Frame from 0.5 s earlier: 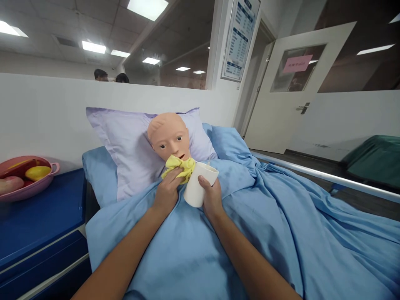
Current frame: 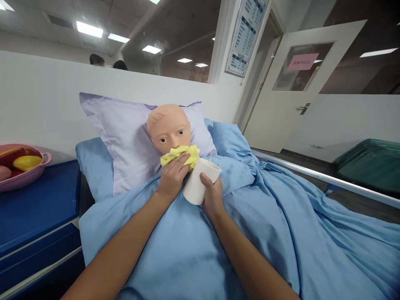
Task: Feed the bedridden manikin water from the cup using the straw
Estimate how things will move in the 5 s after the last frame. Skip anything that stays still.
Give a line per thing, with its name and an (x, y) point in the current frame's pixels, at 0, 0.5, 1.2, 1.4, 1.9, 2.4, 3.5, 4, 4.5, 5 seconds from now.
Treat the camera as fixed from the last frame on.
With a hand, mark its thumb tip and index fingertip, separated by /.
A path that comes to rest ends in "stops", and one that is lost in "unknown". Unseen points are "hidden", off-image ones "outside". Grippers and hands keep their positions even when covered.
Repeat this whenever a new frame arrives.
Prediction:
white cup with straw: (201, 182) (198, 183) (189, 184) stops
yellow cloth: (181, 156) (177, 166) (160, 182) (162, 188) stops
left hand: (187, 167)/(193, 167) (171, 177)/(182, 175) (152, 178)/(152, 176) stops
right hand: (200, 173)/(200, 166) (195, 177)/(196, 169) (185, 186)/(185, 176) (182, 187)/(183, 176) (181, 185)/(186, 173) (183, 179)/(185, 172) stops

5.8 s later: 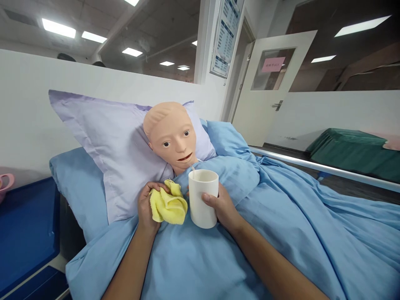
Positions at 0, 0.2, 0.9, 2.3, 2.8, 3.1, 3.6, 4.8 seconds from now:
white cup with straw: (203, 198) (204, 198) (203, 197) (199, 197) (206, 198) (216, 190) (218, 189) (213, 190)
yellow cloth: (169, 203) (169, 203) (169, 202) (168, 203) (174, 208) (186, 203) (206, 163) (190, 161)
left hand: (159, 192)/(159, 190) (159, 192)/(158, 191) (161, 192)/(159, 188) (160, 192)/(159, 189) (178, 209)/(171, 189) (188, 204)/(191, 192) (201, 163)/(211, 155) (197, 165)/(206, 156)
right hand: (200, 194)/(193, 181) (200, 194)/(193, 181) (198, 194)/(193, 179) (192, 191)/(191, 181) (203, 187)/(198, 177) (217, 178)/(211, 169) (217, 174)/(211, 166) (210, 176)/(206, 166)

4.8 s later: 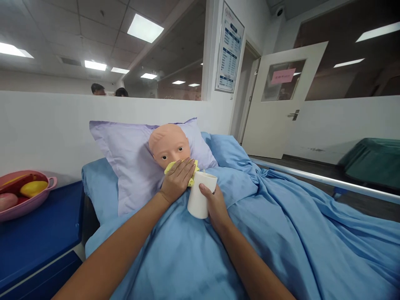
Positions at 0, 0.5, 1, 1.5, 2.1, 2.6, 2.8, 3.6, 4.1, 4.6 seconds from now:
white cup with straw: (201, 195) (200, 196) (201, 195) (200, 196) (200, 196) (200, 195) (200, 196) (196, 201) (200, 210) (112, 224)
yellow cloth: (183, 171) (181, 182) (179, 176) (183, 169) (177, 186) (179, 175) (177, 181) (153, 227) (156, 227) (24, 261)
left hand: (189, 174)/(196, 167) (182, 183)/(193, 177) (185, 185)/(191, 181) (191, 173)/(199, 168) (177, 186)/(187, 180) (185, 184)/(191, 179) (180, 188)/(186, 184) (146, 246)/(157, 237) (152, 243)/(154, 233) (4, 271)/(10, 259)
right hand: (197, 183)/(198, 175) (196, 185)/(198, 175) (197, 184)/(198, 177) (196, 184)/(198, 174) (196, 185)/(198, 178) (195, 186)/(197, 178) (195, 186)/(197, 179) (186, 200)/(192, 187) (189, 211)/(201, 197) (102, 223)/(119, 207)

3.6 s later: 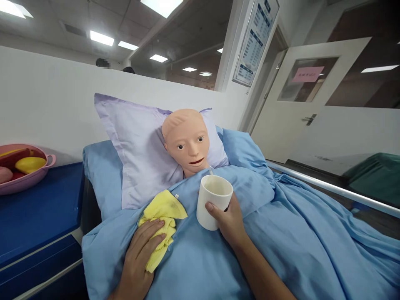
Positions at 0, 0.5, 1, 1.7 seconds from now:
white cup with straw: (214, 202) (214, 210) (115, 214) (52, 189)
yellow cloth: (161, 223) (163, 222) (12, 247) (13, 213)
left hand: (152, 243)/(166, 236) (157, 238)/(161, 229) outside (21, 223)/(18, 208)
right hand: (203, 200)/(209, 184) (201, 209)/(215, 196) (103, 212)/(122, 195) (36, 188)/(65, 178)

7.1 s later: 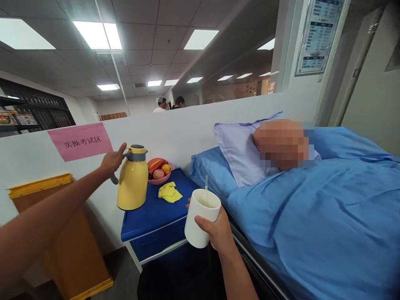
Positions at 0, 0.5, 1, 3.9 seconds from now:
white cup with straw: (202, 217) (187, 226) (178, 242) (182, 247)
yellow thermos jug: (132, 179) (108, 209) (96, 210) (113, 195)
left hand: (126, 143)/(124, 159) (167, 135)/(144, 153) (183, 161)/(154, 166) (206, 189)/(181, 174)
right hand: (194, 215)/(197, 196) (174, 228)/(186, 203) (163, 242)/(178, 213) (167, 244)/(179, 217)

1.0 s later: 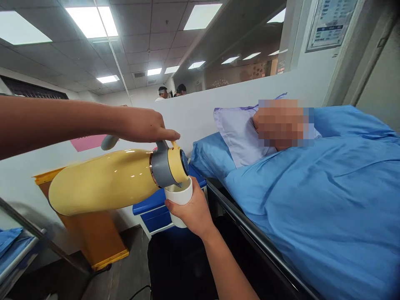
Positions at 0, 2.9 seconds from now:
yellow thermos jug: (112, 180) (125, 169)
left hand: (180, 136)/(157, 143) (199, 156)/(180, 149)

